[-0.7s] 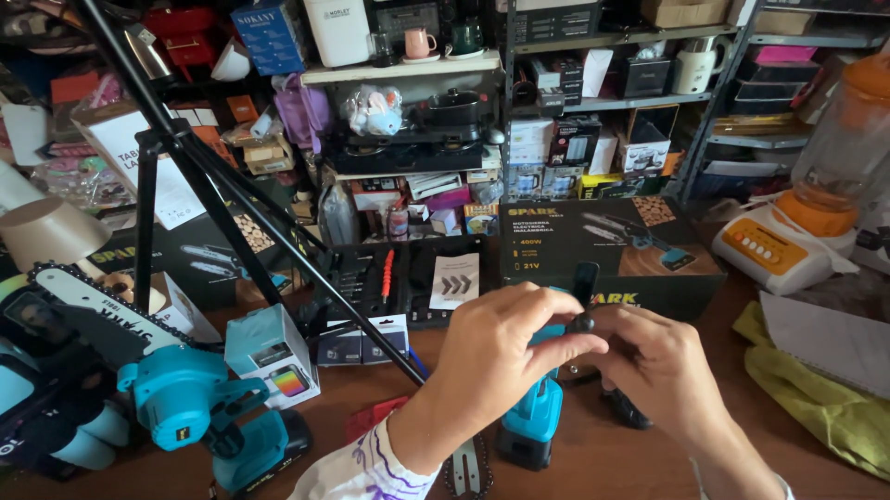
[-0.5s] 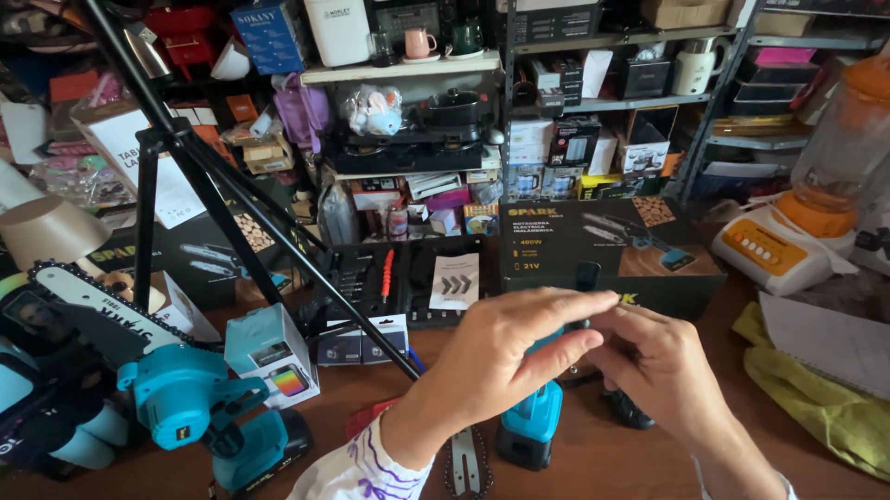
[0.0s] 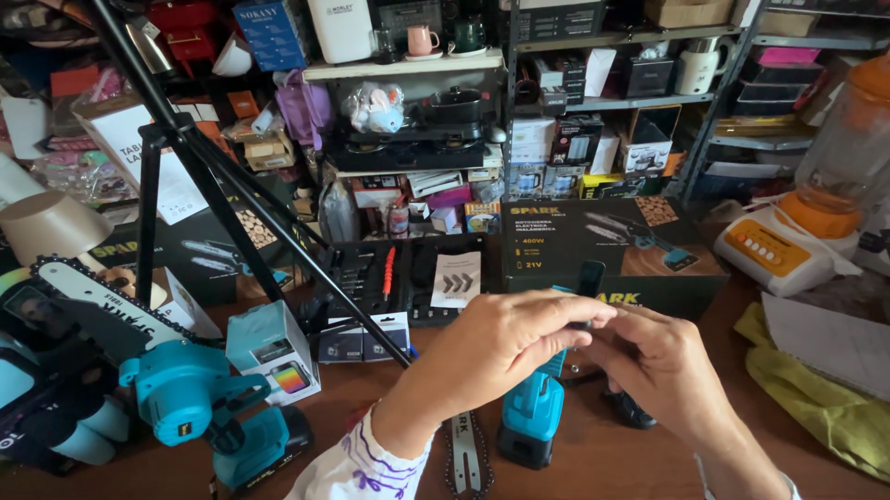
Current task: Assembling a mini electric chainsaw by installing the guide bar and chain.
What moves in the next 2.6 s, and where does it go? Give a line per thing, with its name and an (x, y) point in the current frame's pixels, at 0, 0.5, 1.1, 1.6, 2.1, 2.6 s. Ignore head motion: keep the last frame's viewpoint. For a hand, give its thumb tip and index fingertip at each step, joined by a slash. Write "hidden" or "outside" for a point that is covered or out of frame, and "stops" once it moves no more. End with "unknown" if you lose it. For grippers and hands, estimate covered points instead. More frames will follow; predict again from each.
left hand: (585, 343)/(610, 312) (599, 343)/(592, 309) (607, 354)/(586, 302) (592, 344)/(581, 309) (607, 354)/(601, 297) (589, 338)/(607, 307)
right hand: (585, 343)/(584, 337) (588, 347)/(580, 338) (590, 343)/(580, 316) (582, 354)/(583, 315) (593, 345)/(587, 326) (596, 343)/(596, 308)

